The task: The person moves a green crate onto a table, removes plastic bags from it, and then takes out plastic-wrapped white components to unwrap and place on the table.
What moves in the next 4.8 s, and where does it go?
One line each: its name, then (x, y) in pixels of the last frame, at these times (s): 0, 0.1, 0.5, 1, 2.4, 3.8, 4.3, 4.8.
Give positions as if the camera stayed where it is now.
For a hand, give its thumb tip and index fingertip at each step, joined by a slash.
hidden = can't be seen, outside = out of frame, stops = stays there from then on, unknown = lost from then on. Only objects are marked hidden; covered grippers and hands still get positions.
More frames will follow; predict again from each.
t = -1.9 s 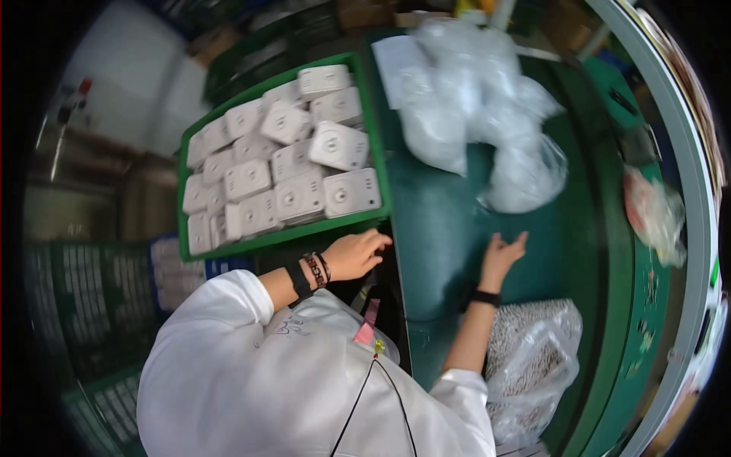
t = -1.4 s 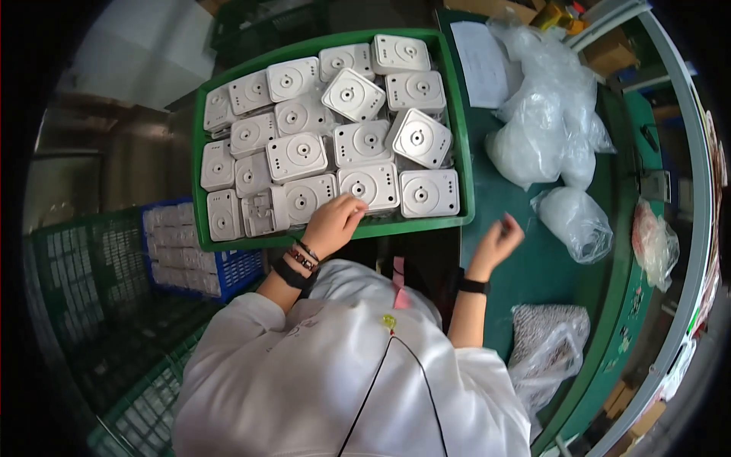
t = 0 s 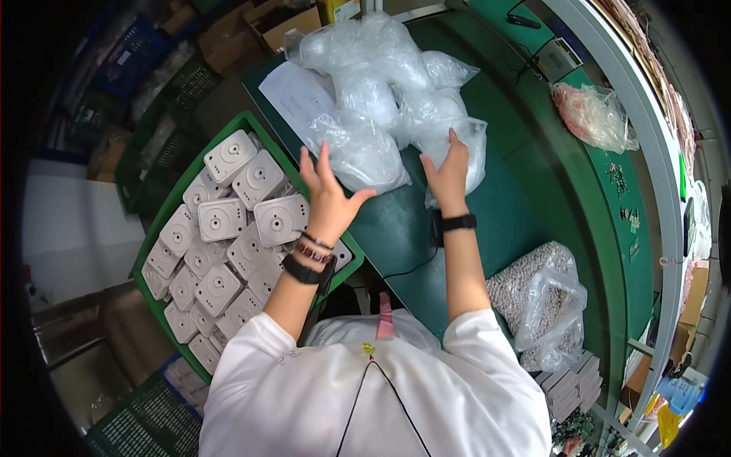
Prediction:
small clear bag of white parts: (457, 154) (455, 151) (454, 160) (437, 158) stops
clear bag of white parts: (363, 157) (366, 154) (339, 152) (355, 166) stops
white plastic housing: hidden hidden hidden hidden (493, 340) (507, 374) stops
white plastic housing: hidden hidden hidden hidden (436, 299) (501, 352) stops
white plastic housing: hidden hidden hidden hidden hidden hidden (244, 235) (312, 264)
left hand: (363, 184)/(324, 145) (363, 165)/(340, 130) (332, 113)/(324, 96) (266, 165)/(246, 149) (402, 318)/(407, 305) (303, 229)/(295, 216) (243, 227)/(226, 213) (290, 273)/(289, 252)
right hand: (431, 154)/(454, 133) (441, 166)/(466, 139) (451, 189)/(476, 175) (422, 209)/(440, 199) (462, 351)/(468, 350) outside outside (446, 368)/(464, 344)

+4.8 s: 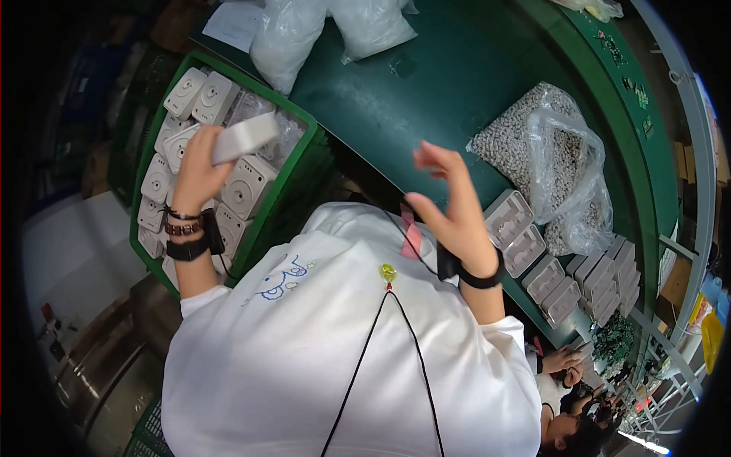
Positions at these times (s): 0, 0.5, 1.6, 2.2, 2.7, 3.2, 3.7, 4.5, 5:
white plastic housing: (522, 250) (522, 250) (522, 250) (529, 240) (518, 279) stops
white plastic housing: (244, 137) (395, 202) (489, 170) (480, 197) stops
white plastic housing: (246, 186) (246, 186) (293, 97) (445, 150) (449, 167) stops
white plastic housing: hidden hidden hidden hidden hidden (205, 211) (298, 145) (417, 121) (419, 108)
white plastic housing: hidden hidden hidden hidden (196, 230) (196, 230) (196, 230) (186, 224) (294, 185)
left hand: (230, 157)/(222, 133) (369, 220)/(383, 205) (274, 101)/(281, 87) (432, 127)/(423, 123) (237, 177)/(227, 163) (226, 225)/(202, 197) (265, 147)/(299, 136) (190, 247)/(170, 217) (282, 183)/(319, 172)
right hand: (407, 206)/(419, 161) (415, 248)/(425, 225) (467, 198)/(474, 191) (496, 222)/(515, 223) (505, 198)/(518, 194) (289, 198)/(274, 176) (310, 204)/(289, 180) (399, 153)/(407, 135) (332, 207)/(295, 192)

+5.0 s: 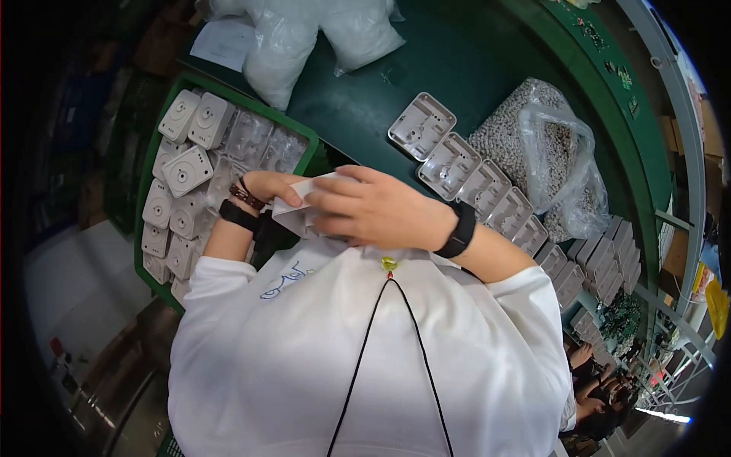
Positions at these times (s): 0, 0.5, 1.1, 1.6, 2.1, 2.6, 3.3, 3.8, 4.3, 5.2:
white plastic housing: (311, 207) (349, 134) (380, 99) (401, 128) (391, 136) (374, 123) stops
white plastic housing: hidden hidden hidden (218, 309) (234, 295) (210, 240) (368, 101) (456, 86) (501, 122) (468, 96)
white plastic housing: hidden hidden hidden (196, 291) (196, 291) hidden hidden hidden (209, 282) (179, 244)
left hand: (299, 206)/(331, 191) (306, 118)/(328, 125) (281, 175)/(284, 171) (246, 242)/(238, 234) (231, 286)/(225, 274) (191, 231)/(187, 220) (332, 123)/(324, 123) (416, 155)/(412, 150) (216, 283)/(204, 279) (188, 262)/(169, 241)
right hand: (351, 226)/(315, 215) (385, 165)/(381, 138) (362, 137)/(383, 121) (387, 153)/(406, 149) (381, 161)/(398, 153) (383, 149)/(384, 140) (423, 149)/(437, 125) (466, 114)/(475, 104) (515, 151)/(518, 141) (447, 119)/(457, 108)

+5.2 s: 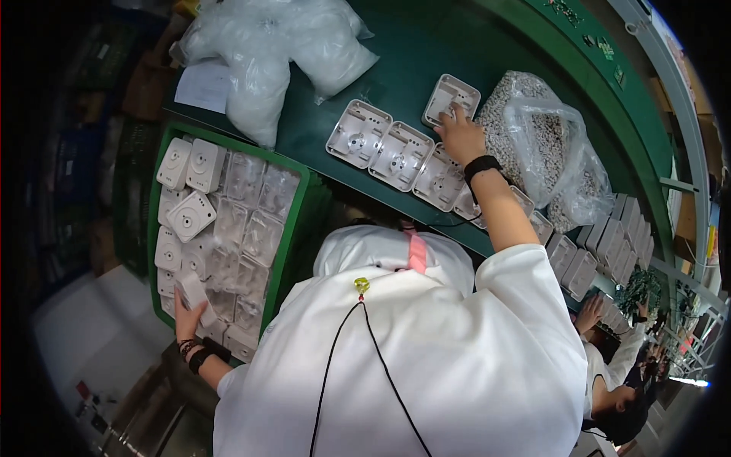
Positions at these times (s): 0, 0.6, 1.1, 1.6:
white plastic housing: (194, 295) (398, 49) (387, 67) (404, 72)
left hand: (206, 311)/(184, 293) (369, 36)/(387, 40) (376, 52)/(371, 56) (384, 64)/(373, 51)
right hand: (434, 131)/(443, 117) (498, 192)/(507, 178) (539, 132)/(545, 124) (528, 121)/(532, 119)

